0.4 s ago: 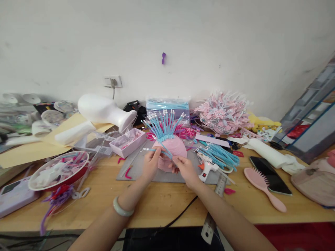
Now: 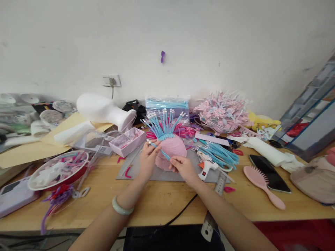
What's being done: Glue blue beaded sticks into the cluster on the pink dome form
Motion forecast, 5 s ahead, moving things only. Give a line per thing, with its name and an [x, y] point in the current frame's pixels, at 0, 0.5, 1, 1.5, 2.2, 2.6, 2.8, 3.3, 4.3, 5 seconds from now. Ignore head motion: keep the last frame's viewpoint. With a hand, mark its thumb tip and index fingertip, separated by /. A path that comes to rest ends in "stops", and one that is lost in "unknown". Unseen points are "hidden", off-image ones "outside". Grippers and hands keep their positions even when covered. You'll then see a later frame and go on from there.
blue beaded stick bunch: [161, 151] [161, 150] [161, 149] [160, 151] [158, 153] [153, 155] [152, 157] [152, 160] [162, 166] [155, 155]
left hand: [159, 147]/[161, 143] [156, 143]/[156, 138] [168, 152]/[169, 158] [166, 152]/[159, 161] [157, 146]/[150, 158] [167, 156]/[160, 166] [169, 156]/[162, 168] [170, 157]/[165, 167] [172, 160]/[172, 166] [170, 154]/[169, 159]

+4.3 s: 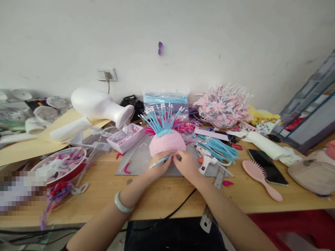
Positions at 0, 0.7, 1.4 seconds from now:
blue beaded stick bunch: [161, 161] [154, 151] [157, 146]
left hand: [171, 156]/[171, 162] [169, 150]/[168, 154] [170, 150]/[166, 162]

